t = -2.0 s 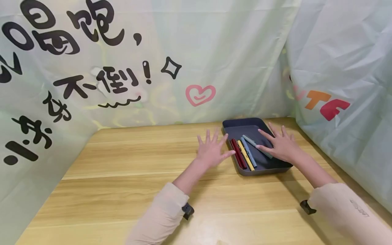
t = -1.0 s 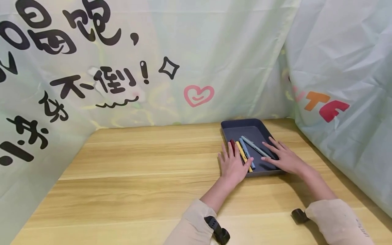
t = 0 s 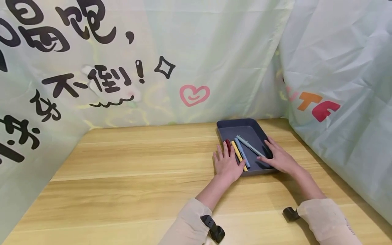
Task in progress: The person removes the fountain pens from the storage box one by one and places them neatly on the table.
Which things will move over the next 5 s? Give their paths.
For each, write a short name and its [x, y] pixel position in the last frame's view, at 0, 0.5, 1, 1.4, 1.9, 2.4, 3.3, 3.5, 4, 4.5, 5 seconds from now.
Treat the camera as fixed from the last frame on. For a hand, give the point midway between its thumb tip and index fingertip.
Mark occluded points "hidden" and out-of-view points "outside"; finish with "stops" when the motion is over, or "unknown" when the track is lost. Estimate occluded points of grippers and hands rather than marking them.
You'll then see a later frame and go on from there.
dark blue-gray storage tray: [244, 147] [242, 147] [236, 149] [230, 150] [225, 151] [219, 152] [209, 154] [206, 155] [201, 155] [196, 155] [190, 156]

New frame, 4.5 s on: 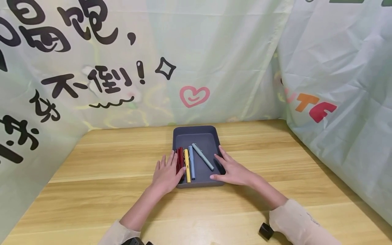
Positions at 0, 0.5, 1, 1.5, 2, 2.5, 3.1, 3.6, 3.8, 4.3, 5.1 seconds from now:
dark blue-gray storage tray: [197, 156] [191, 157] [186, 156] [182, 156] [179, 158] stops
left hand: [184, 161] [177, 155] [170, 155] unknown

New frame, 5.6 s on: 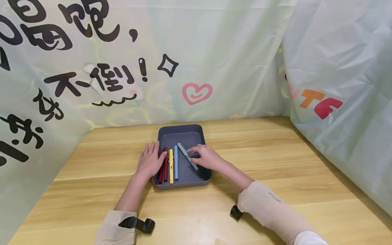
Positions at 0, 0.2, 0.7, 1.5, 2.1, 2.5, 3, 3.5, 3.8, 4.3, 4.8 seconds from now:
gray-green fountain pen: [187, 156] [188, 156] [186, 156] [185, 159] [186, 157] [191, 155] [197, 152] [206, 148] [212, 148] [217, 150] [216, 155]
right hand: [191, 157] [188, 159] [187, 160] [185, 163] [187, 162] [192, 160] [198, 157] [207, 153] [212, 152] [218, 155] [218, 157]

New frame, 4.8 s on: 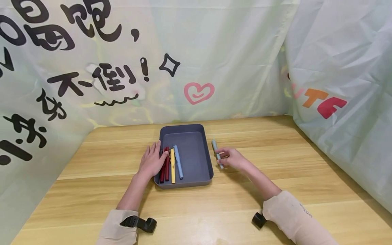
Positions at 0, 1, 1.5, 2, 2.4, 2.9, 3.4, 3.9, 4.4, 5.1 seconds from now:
right hand: [220, 157] [220, 159] [220, 159] [219, 159] [220, 159] [219, 159] [219, 159] [217, 155] [199, 155] [181, 164]

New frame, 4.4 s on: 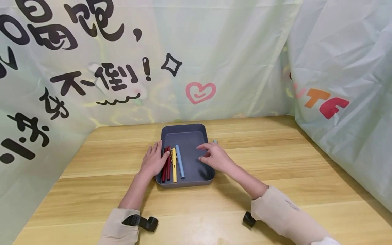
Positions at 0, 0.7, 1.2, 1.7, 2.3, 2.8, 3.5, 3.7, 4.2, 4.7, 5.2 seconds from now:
light blue fountain pen: [180, 161] [180, 161] [180, 161] [182, 161] [183, 160] [185, 160] [186, 159] [186, 158] [191, 154] [198, 151] [207, 149]
right hand: [201, 155] [182, 163] [179, 168] [183, 170] [184, 165] [186, 165] [187, 164] [188, 164] [194, 161] [202, 158] [211, 155]

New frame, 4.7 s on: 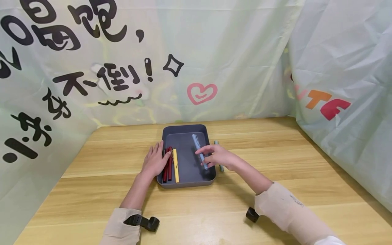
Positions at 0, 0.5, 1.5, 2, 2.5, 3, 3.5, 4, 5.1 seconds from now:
light blue fountain pen: [200, 151] [209, 150] [223, 150] [226, 152] stops
right hand: [203, 158] [212, 156] [226, 156] [229, 158] [230, 158] [230, 159] stops

